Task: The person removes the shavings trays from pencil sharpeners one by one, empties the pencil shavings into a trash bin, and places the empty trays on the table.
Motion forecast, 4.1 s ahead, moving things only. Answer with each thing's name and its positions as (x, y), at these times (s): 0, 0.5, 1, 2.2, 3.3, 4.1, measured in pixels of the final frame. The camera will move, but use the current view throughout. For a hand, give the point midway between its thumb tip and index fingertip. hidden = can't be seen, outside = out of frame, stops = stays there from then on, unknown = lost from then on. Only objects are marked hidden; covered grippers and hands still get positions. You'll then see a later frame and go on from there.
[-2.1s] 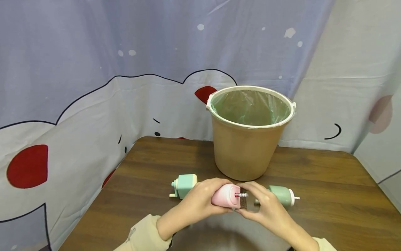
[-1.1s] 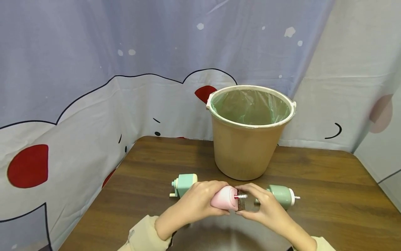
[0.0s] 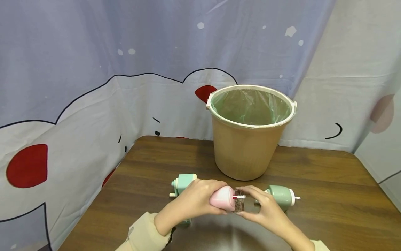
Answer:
pink pencil sharpener: (222, 199) (217, 197) (215, 195) (217, 185) (235, 189) (234, 188)
clear pink shavings tray: (239, 202) (237, 199) (244, 198) (284, 188) (288, 183) (285, 180)
left hand: (225, 199) (219, 198) (218, 195) (220, 186) (233, 189) (232, 187)
right hand: (233, 198) (239, 196) (248, 195) (287, 187) (292, 181) (289, 179)

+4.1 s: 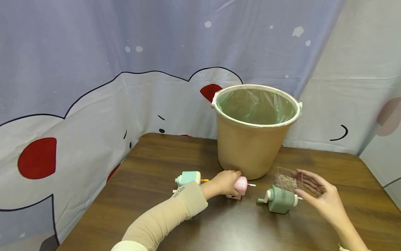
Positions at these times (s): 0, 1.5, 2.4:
clear pink shavings tray: (289, 180) (275, 171) (265, 159)
left hand: (235, 186) (225, 124) (215, 95)
right hand: (292, 179) (280, 169) (269, 157)

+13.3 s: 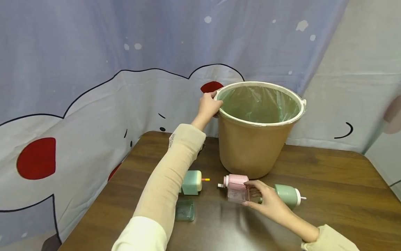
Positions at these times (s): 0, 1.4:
clear pink shavings tray: (238, 194) (234, 210)
right hand: (241, 192) (237, 207)

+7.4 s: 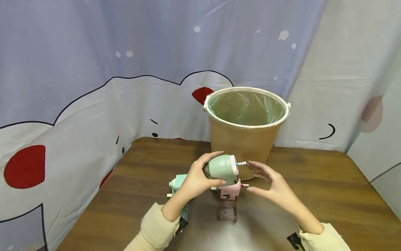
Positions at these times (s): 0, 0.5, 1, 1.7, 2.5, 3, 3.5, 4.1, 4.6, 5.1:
sage green pencil sharpener: (222, 169) (229, 172) (231, 177) (227, 175) (226, 177) (226, 177) (226, 177) (238, 186) (255, 191) (272, 204)
clear gray shavings tray: hidden hidden hidden (245, 180) (246, 182) (249, 181) (257, 181) (281, 175) (296, 171) (305, 171)
left hand: (223, 167) (230, 169) (231, 175) (228, 173) (228, 174) (227, 174) (227, 175) (238, 184) (255, 190) (268, 202)
right hand: (245, 174) (238, 177) (238, 180) (242, 178) (243, 179) (249, 179) (259, 179) (283, 174) (298, 170) (306, 170)

